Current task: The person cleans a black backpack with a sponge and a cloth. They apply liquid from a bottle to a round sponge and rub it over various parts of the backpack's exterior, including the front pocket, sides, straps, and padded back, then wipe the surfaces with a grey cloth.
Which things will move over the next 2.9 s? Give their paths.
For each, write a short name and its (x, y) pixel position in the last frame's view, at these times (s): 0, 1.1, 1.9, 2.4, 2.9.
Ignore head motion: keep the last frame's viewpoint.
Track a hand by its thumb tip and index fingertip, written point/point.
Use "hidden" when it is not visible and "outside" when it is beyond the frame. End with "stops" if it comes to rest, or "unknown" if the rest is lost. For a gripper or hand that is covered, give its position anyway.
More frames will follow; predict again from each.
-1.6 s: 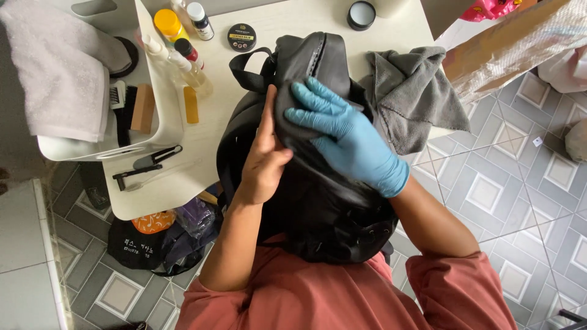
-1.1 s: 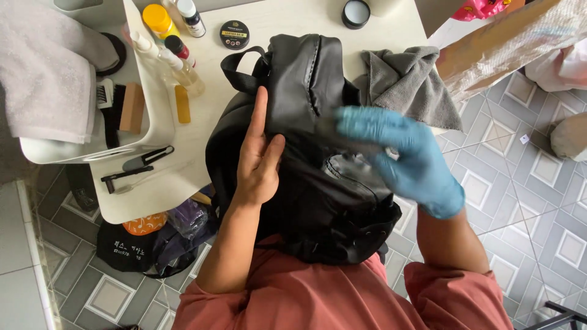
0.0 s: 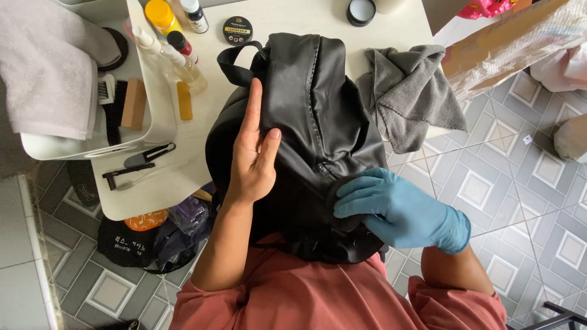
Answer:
black backpack: (301, 156) (321, 149) (269, 156) (296, 147) (301, 137)
round dark grey sponge: (347, 205) hidden (412, 193) (391, 152) (374, 119)
left hand: (276, 131)/(255, 85) (279, 109)/(277, 103) (216, 210)/(189, 172) (257, 133)/(209, 109) (265, 114)/(253, 93)
right hand: (364, 208)/(336, 215) (381, 119)/(383, 112) (398, 154)/(400, 166) unknown

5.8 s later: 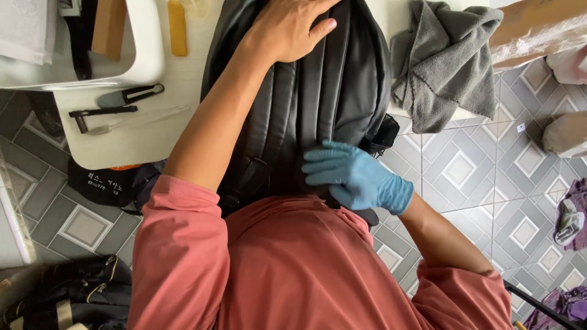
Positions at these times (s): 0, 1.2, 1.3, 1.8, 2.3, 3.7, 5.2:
black backpack: (298, 101) (295, 82) (294, 84) (295, 89) (295, 92) (294, 94) (295, 88)
round dark grey sponge: (318, 174) (315, 57) (311, 99) (357, 54) (313, 108) (312, 84) (340, 121)
left hand: (333, 22)/outside (295, 103)/(286, 44) (291, 98)/(287, 44) outside (280, 5)/outside (286, 6)/outside (303, 11)/outside
right hand: (333, 182)/(308, 180) (291, 86)/(294, 37) (295, 120)/(292, 77) (335, 65)/(344, 32) (323, 128)/(294, 85) (319, 107)/(294, 76) (361, 120)/(321, 109)

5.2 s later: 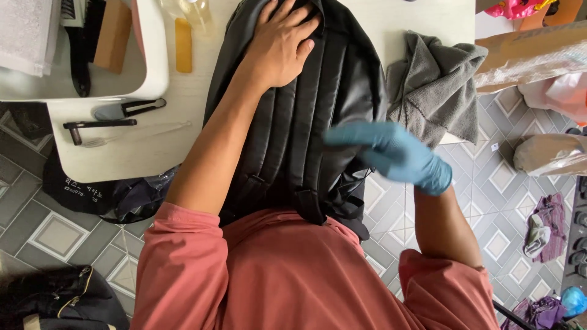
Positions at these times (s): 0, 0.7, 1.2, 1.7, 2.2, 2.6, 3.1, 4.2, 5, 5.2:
black backpack: (298, 108) (300, 109) (298, 112) (298, 110) (296, 108) (301, 105) (301, 110) (375, 155) stops
round dark grey sponge: (347, 147) (305, 176) (337, 94) (307, 170) (323, 50) (303, 204) (305, 108) (340, 95) stops
grey cloth: (437, 87) (437, 87) (437, 87) (437, 87) (437, 87) (437, 87) (437, 87) (444, 94) (471, 132) (489, 152)
left hand: (311, 37)/(320, 20) (310, 38)/(320, 22) (311, 37)/(321, 18) (309, 38)/(319, 25) (304, 38)/(320, 15) (310, 37)/(319, 19) (309, 37)/(319, 18) (358, 52)/(370, 31) (484, 216)/(513, 167) (468, 206)/(499, 198)
right hand: (366, 146)/(329, 134) (324, 176)/(293, 158) (326, 122)/(345, 67) (304, 175)/(292, 158) (319, 65)/(316, 32) (308, 206)/(284, 194) (303, 126)/(290, 98) (421, 80)/(458, 76) (499, 92)/(548, 86) (460, 134)/(477, 130)

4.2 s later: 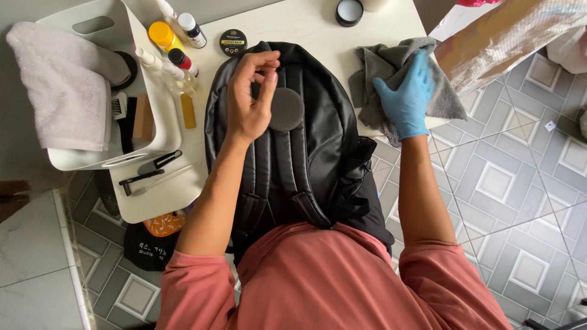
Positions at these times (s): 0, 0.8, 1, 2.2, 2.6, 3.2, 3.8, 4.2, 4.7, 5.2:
grey cloth: (408, 84) (429, 107) (481, 123) (442, 163) (376, 128) (345, 112) (339, 128) (347, 104) (366, 107) (397, 113)
left hand: (272, 72)/(279, 56) (411, 163)/(435, 118) (385, 156)/(411, 142) (373, 150)/(393, 106) (295, 114)/(390, 71) (260, 133)/(337, 64) (386, 250)/(441, 164) (313, 226)/(396, 119) (396, 231)/(434, 152) (357, 252)/(426, 166)
right hand: (378, 80)/(408, 66) (452, 66)/(493, 45) (469, 118)/(487, 109) (476, 139)/(455, 127) (368, 132)/(384, 118) (350, 124)/(359, 111) (398, 108)/(401, 101) (393, 109)/(397, 100) (423, 108)/(431, 95) (445, 127)/(458, 112)

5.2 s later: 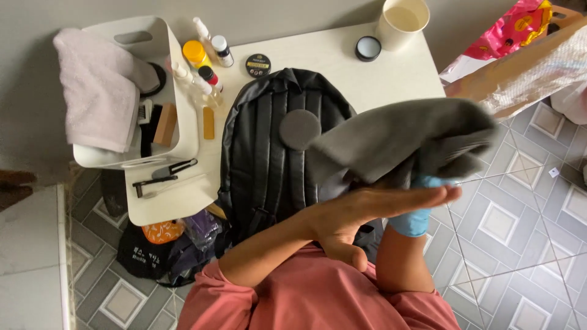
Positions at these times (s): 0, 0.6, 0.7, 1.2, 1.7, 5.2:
round dark grey sponge: (300, 129) (300, 129) (300, 129) (291, 124) (272, 156) (282, 135)
grey cloth: (404, 145) (411, 108) (414, 113) stops
left hand: (360, 269)/(431, 194) (238, 126)/(247, 111) (248, 114)/(261, 102) (250, 94)/(267, 86) (260, 100)/(271, 86) unknown
right hand: (449, 162)/(462, 149) (381, 126)/(412, 91) (348, 132)/(366, 92) (296, 127)/(283, 119) (264, 169)/(255, 158) (276, 142)/(272, 127)

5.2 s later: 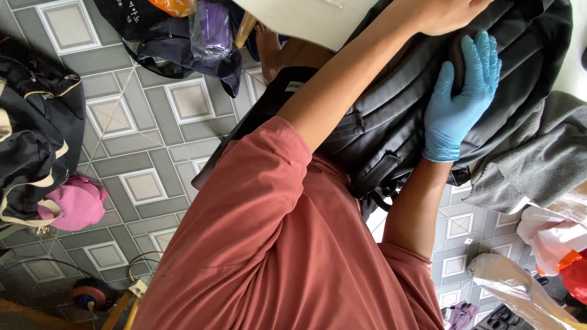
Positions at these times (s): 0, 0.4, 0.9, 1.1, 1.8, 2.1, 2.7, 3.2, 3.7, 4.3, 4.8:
black backpack: hidden hidden hidden (429, 97) (437, 96) (434, 92) (450, 94) (461, 93) stops
round dark grey sponge: (461, 60) (462, 57) (379, 119) (426, 124) (391, 156) (490, 34) (551, 29) (460, 82) (424, 109) (404, 91) (490, 33)
right hand: (449, 61)/(466, 39) (452, 59)/(467, 37) (367, 140)/(361, 120) (430, 136)/(424, 107) (407, 153)/(389, 131) (494, 36)/(504, 19) (526, 39)/(560, 0) (448, 89)/(443, 64) (411, 119)/(410, 106) (404, 117)/(390, 82) (479, 59)/(482, 27)

